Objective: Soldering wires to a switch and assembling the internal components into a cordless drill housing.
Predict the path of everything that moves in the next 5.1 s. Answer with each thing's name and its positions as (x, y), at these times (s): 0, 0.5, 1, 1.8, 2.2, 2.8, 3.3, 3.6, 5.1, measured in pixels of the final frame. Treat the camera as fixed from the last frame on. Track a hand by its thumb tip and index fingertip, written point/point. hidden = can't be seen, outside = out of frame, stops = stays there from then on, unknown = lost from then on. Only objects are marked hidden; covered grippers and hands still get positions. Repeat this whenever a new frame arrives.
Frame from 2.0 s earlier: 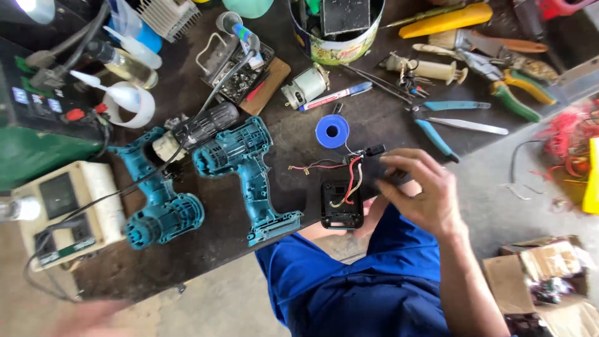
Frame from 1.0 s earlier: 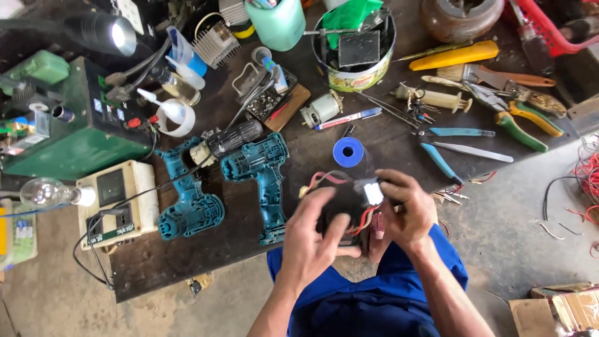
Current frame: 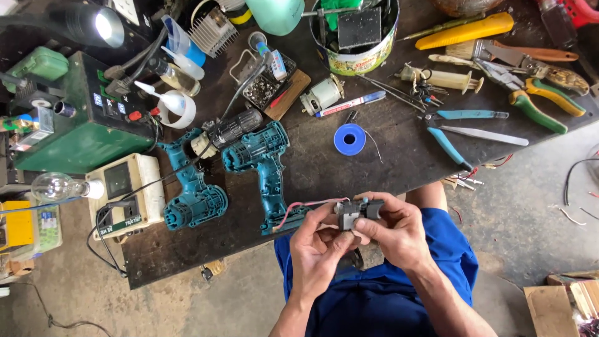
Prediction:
trigger switch wired to black battery base: (352, 215) (350, 219) (349, 224) (350, 221) (349, 210) (345, 223) (353, 221) (354, 224) (302, 216)
left hand: (353, 235)/(344, 205) (342, 253)/(346, 238) (342, 257)/(358, 256) (332, 271)/(343, 267) (329, 307)/(330, 278) (341, 316)/(320, 269) (310, 286)/(311, 276) (300, 301)/(319, 266) (278, 284)/(302, 263)
right hand: (357, 225)/(358, 199) (357, 223)/(357, 201) (356, 227)/(354, 208) (359, 225)/(358, 204) (357, 212)/(360, 197) (355, 227)/(354, 206) (362, 226)/(363, 205) (362, 228)/(367, 206) (310, 217)/(313, 203)

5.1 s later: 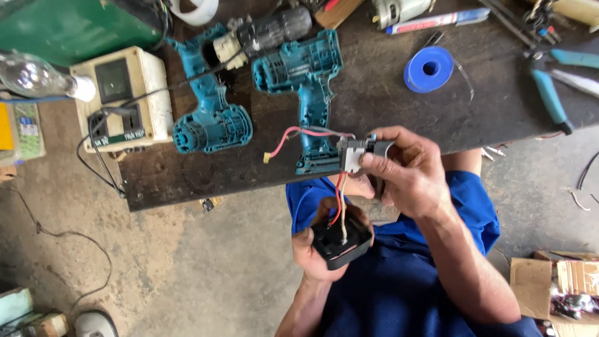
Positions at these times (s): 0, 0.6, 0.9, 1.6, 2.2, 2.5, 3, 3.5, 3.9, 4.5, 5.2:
trigger switch wired to black battery base: (354, 157) (352, 151) (356, 152) (370, 180) (346, 140) (336, 124) (328, 108) (335, 100) (346, 127) (341, 145) (343, 154)
teal drill housing half: (309, 80) (309, 80) (309, 80) (309, 80) (309, 80) (309, 80) (309, 80) (309, 80) (320, 123) (319, 128) (324, 132)
left hand: (313, 230)/(342, 211) (301, 210)/(343, 207) (309, 204)/(340, 215) (367, 247)/(356, 240) (338, 209)/(337, 207) (334, 193)/(334, 186) (311, 175)/(312, 180) (317, 164)/(309, 141) (344, 193)/(336, 177) (346, 186)/(336, 183) (314, 185)/(310, 183)
right hand: (365, 159)/(369, 143) (363, 153)/(371, 134) (366, 155)/(372, 136) (382, 186)/(392, 162) (356, 143)/(365, 122) (344, 126)/(355, 104) (333, 108)/(345, 87) (343, 99)/(354, 82) (352, 121)/(361, 100) (349, 141)/(357, 119) (350, 157)/(358, 128)

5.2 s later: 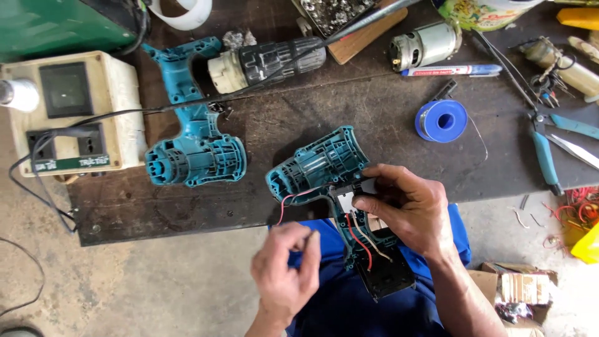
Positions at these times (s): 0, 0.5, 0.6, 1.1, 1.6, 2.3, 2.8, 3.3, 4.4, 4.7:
trigger switch wired to black battery base: (347, 200) (346, 201) (346, 201) (345, 203) (346, 204) (359, 189) (362, 202) (359, 199) (360, 197) (362, 192)
teal drill housing half: (326, 172) (326, 172) (327, 170) (324, 171) (325, 180) (334, 164) (347, 163) (349, 161) (352, 155) (355, 154)
small black direction selector lever: (446, 90) (446, 90) (446, 90) (446, 90) (446, 90) (446, 90) (446, 90) (446, 90) (430, 105) (422, 150)
left hand: (317, 236)/(312, 235) (310, 221)/(286, 196) (307, 208)/(294, 186) (282, 204)/(284, 192) (273, 208)/(286, 195) (357, 202)/(342, 176) (358, 210)/(358, 179) (353, 213)/(354, 179) (353, 212)/(352, 176) (359, 206)/(350, 172)
right hand: (355, 205)/(365, 174) (354, 205)/(364, 179) (355, 206)/(364, 178) (356, 208)/(379, 172) (356, 210)/(381, 177) (388, 184)/(377, 167) (391, 211)/(395, 194) (404, 208)/(413, 186) (450, 99)/(440, 86) (429, 149)/(426, 142)

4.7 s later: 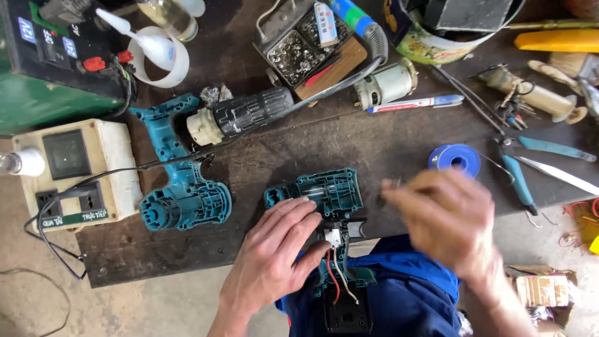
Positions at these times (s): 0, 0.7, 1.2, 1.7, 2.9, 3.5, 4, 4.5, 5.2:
trigger switch wired to black battery base: (333, 236) (332, 235) (336, 235) (338, 236) (345, 236) (344, 236) (345, 227) stops
teal drill housing half: (326, 198) (336, 194) (344, 192) (341, 191) (353, 192) (337, 195) (337, 183) stops
small black direction selector lever: (388, 190) (324, 215) (329, 213) (340, 215) hidden hidden hidden hidden hidden
left hand: (331, 249)/(321, 217) (327, 225)/(328, 202) (338, 219)/(343, 201) (346, 218)/(346, 212) (352, 227)/(352, 222) (348, 237)/(342, 225) (345, 228)/(338, 217) (343, 222)/(339, 215) (341, 226)/(334, 218)
right hand: (390, 193)/(386, 188) (359, 238)/(365, 210) (356, 236)/(359, 211) (357, 236)/(360, 213) (358, 239)/(365, 215) (351, 244)/(359, 219) (350, 237)/(357, 212) (350, 235)/(357, 211) (351, 231)/(357, 206)

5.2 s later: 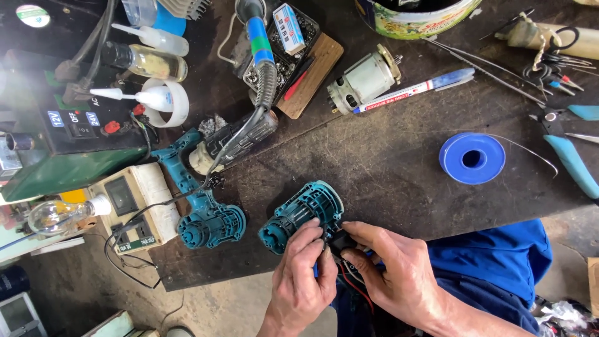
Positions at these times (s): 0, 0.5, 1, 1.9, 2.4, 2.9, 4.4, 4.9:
trigger switch wired to black battery base: (339, 245) (339, 243) (336, 247) (332, 254) (335, 247) (342, 277) (385, 304) (396, 304)
teal drill housing half: (307, 212) (308, 212) (312, 220) (308, 227) (311, 220) (320, 246) (356, 282) (363, 279)
left hand: (330, 251)/(323, 243) (327, 242)/(323, 237) outside (129, 276)/(131, 265) (328, 273)/(327, 250) (331, 294)/(329, 262) outside (362, 329)/(349, 326)
right hand: (347, 253)/(348, 226) (348, 245)/(350, 219) (355, 240)/(356, 209) (347, 247)/(351, 212) (347, 240)/(352, 209) (363, 272)/(371, 238) (385, 312)/(379, 290) (392, 311)/(385, 290)

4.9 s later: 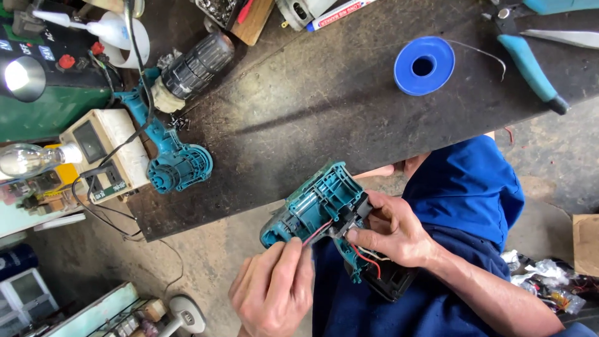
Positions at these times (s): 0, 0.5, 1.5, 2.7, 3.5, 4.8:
trigger switch wired to black battery base: (348, 227) (349, 238) (326, 231) (317, 239) (319, 241) (329, 246)
teal drill housing half: (320, 209) (318, 226) (295, 218) (287, 214) (288, 219) (314, 234)
left hand: (311, 247)/(297, 244) (352, 255)/(314, 231) (324, 240)/(321, 221) (299, 232)/(307, 211) (304, 241)/(306, 218) (333, 254)/(320, 245)
right hand: (347, 236)/(343, 219) (357, 238)/(337, 222) (332, 240)/(335, 227) (323, 217)/(330, 221) (340, 224)/(333, 227) (339, 243)/(327, 224)

